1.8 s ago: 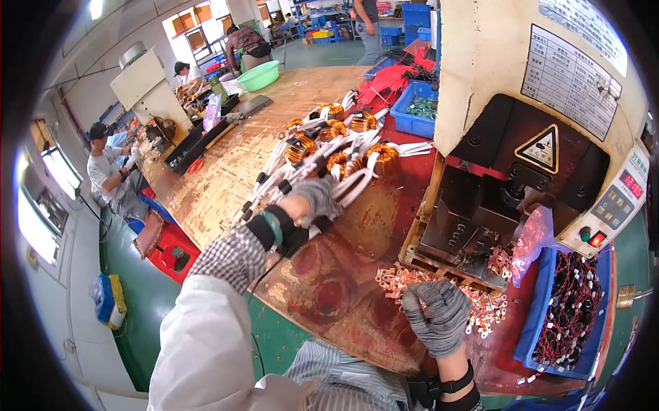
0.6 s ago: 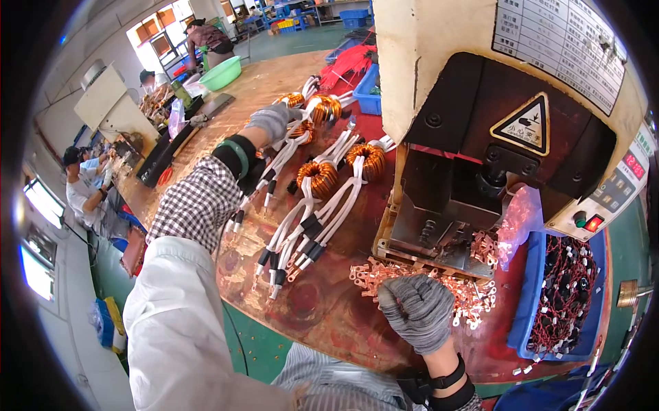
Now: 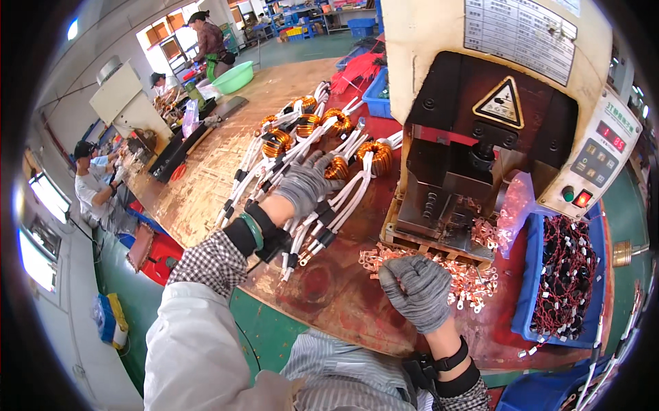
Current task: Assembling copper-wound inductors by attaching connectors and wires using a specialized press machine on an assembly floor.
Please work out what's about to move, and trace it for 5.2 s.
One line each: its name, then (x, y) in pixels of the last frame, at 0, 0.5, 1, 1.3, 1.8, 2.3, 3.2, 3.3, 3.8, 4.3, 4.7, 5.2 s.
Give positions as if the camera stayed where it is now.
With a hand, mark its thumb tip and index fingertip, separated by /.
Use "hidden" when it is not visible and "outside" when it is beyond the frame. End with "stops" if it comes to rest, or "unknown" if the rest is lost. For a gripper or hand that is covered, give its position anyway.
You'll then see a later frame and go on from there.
copper-wound inductor with white leads: (374, 158) (379, 159) (343, 174) (276, 264) (356, 328) (302, 302) (273, 181) (282, 185) (312, 202) (317, 201) (325, 207) (325, 213)
copper-wound inductor with white leads: (332, 169) (319, 158) stops
black ring with red-black wire and white plug: hidden hidden hidden hidden hidden hidden hidden hidden hidden hidden (508, 321) (432, 299)
left hand: (323, 194)/(340, 179) (338, 196)/(361, 189) (334, 215)/(332, 225) (280, 324)/(280, 312) (214, 346)/(208, 316) (295, 318)/(316, 292) (250, 206)/(277, 176) (254, 207)/(291, 180) (271, 205)/(313, 183) (276, 220)/(324, 198) (289, 236)/(358, 204) (293, 237)/(351, 207)
right hand: (386, 271)/(395, 267) (390, 269)/(396, 265) (389, 270)/(396, 263) (354, 267)/(341, 243) (400, 313)/(408, 299) (337, 330)/(341, 311) (565, 252)/(559, 267) (561, 265)/(563, 254) (550, 276)/(550, 263) (598, 255)/(602, 252) (525, 313)/(523, 316) (443, 302)/(444, 297)

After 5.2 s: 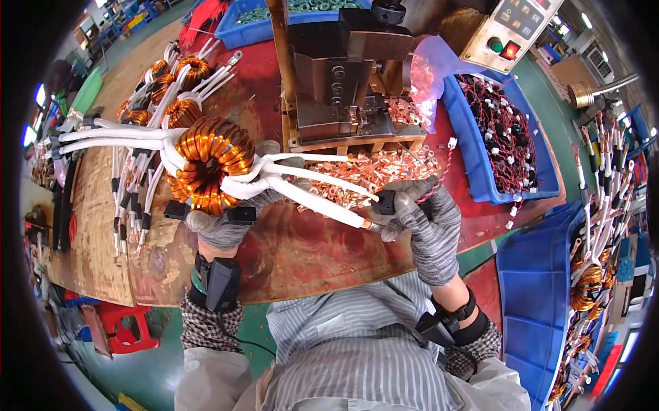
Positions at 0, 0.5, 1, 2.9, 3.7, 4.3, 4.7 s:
copper-wound inductor with white leads: (211, 164) (213, 165) (217, 166) (202, 187) (211, 148) stops
black ring with red-black wire and white plug: (386, 202) (386, 202) (384, 201) (275, 219) (262, 147) (268, 150) (267, 142)
copper ring terminal: hidden hidden hidden (379, 194) (358, 147) (359, 138) (354, 119)
left hand: (186, 214)/(239, 147) (187, 221)/(248, 147) (194, 195)/(243, 152) (177, 226)/(239, 155) (175, 179)/(214, 136) (185, 182)/(216, 133) (208, 191)/(221, 144)
right hand: (401, 199)/(398, 194) (403, 199)/(402, 198) (402, 200)/(404, 196) (361, 199)/(364, 189) (378, 157)/(368, 150) (376, 135)/(364, 129) (369, 113)/(366, 110)

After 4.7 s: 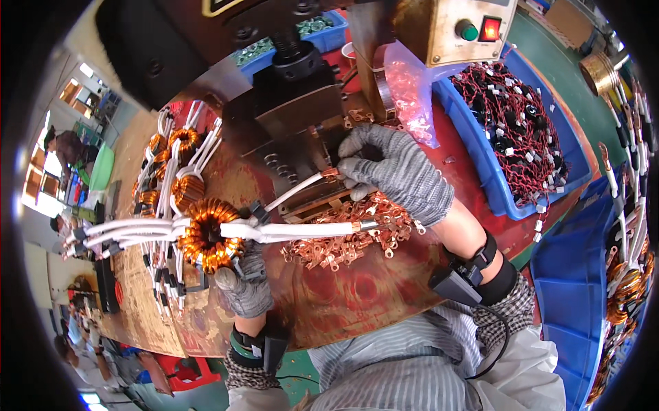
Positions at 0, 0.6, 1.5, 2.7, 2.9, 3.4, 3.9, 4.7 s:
copper-wound inductor with white leads: (211, 234) (208, 235) (208, 238) (175, 252) (175, 249) (192, 250) (202, 226) (196, 212)
black ring with red-black wire and white plug: (258, 212) (254, 213) (253, 214) (212, 266) (215, 263) (233, 261) (254, 224) (237, 210)
copper ring terminal: (332, 173) (326, 164) (323, 168) (294, 334) (301, 322) (321, 304) (351, 245) (321, 223)
copper ring terminal: hidden hidden hidden hidden hidden (323, 237) (333, 190) (325, 162)
left hand: (213, 277)/(220, 220) (219, 271)/(215, 223) (216, 277)/(217, 224) (166, 289)/(177, 226) (176, 274)/(180, 223) (169, 291)/(185, 225) (178, 268)/(187, 196) (174, 248)/(191, 192)
right hand: (345, 162)/(343, 156) (337, 156)/(338, 149) (374, 125)/(370, 122) (383, 246)/(387, 228) (382, 236)/(378, 224) (347, 236)/(336, 226) (351, 183)/(344, 178) (336, 154)/(334, 149)

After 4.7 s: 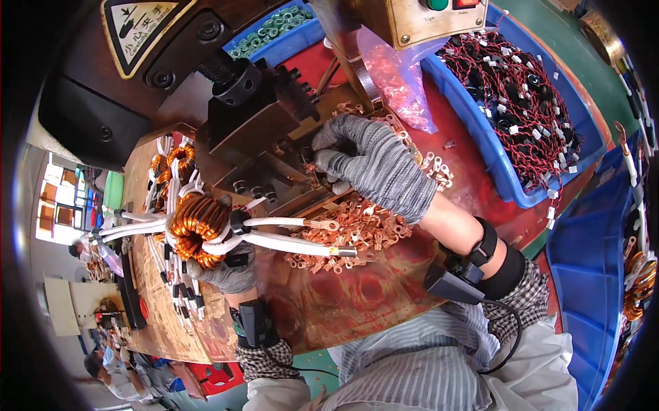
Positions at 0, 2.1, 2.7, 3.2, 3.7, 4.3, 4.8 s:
left hand: (182, 268)/(193, 210) outside/(296, 316) (413, 395)/(455, 338) (231, 238)/(215, 212) (190, 214)/(186, 207) (183, 203)/(181, 196) (206, 177)/(202, 169)

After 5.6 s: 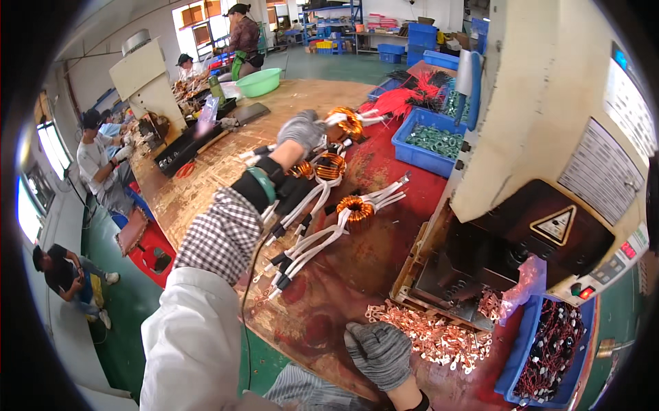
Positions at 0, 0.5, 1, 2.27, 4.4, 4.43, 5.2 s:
copper-wound inductor with white leads: (345, 123) (214, 225) (272, 410) (329, 348) (336, 261) (338, 263) (326, 279)
black ring with red-black wire and white plug: hidden hidden hidden hidden (453, 386) (447, 386) (428, 364)
left hand: (321, 127)/(313, 126) (189, 236)/(188, 231) (221, 394)/(219, 373) (301, 330)/(333, 319) (349, 295)/(362, 280) (350, 299)/(367, 287) (333, 291)/(348, 277)
right hand: (349, 336)/(352, 330) (341, 336)/(346, 321) (327, 407)/(331, 386) (354, 385)/(379, 364) (488, 395)/(485, 390) (474, 398)/(473, 393) (414, 369)/(418, 363)

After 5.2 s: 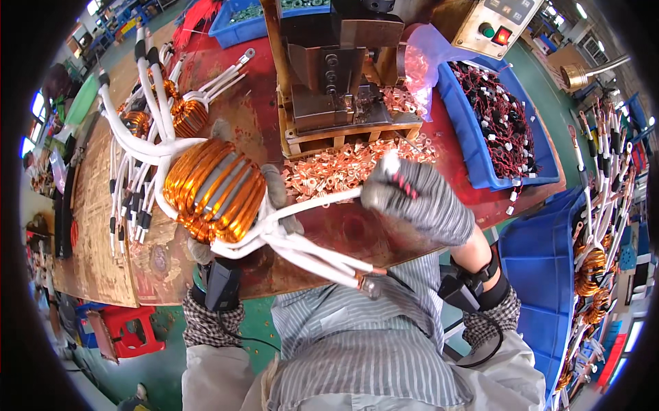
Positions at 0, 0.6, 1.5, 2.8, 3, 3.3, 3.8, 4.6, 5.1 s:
copper-wound inductor with white leads: (214, 191) (187, 163) (199, 159) (226, 158) (244, 160) (240, 181) (192, 202) (167, 166) (169, 162)
black ring with red-black wire and white plug: (377, 192) (410, 189) (408, 223) (367, 226) (338, 215) (312, 237) (256, 269) (213, 202) (214, 196)
left hand: (239, 202)/(240, 176) (221, 185)/(205, 164) (250, 205)/(237, 175) (278, 199)/(281, 180) (256, 209)/(262, 190) (266, 228)/(263, 203) (225, 211)/(243, 195) (161, 192)/(183, 162) (152, 195)/(177, 156)
right hand: (365, 206)/(366, 199) (421, 203)/(417, 189) (407, 235)/(409, 221) (376, 241)/(364, 207) (347, 230)/(335, 199) (350, 140)/(318, 95) (307, 178)/(298, 161) (354, 211)/(341, 203) (354, 188)/(354, 178)

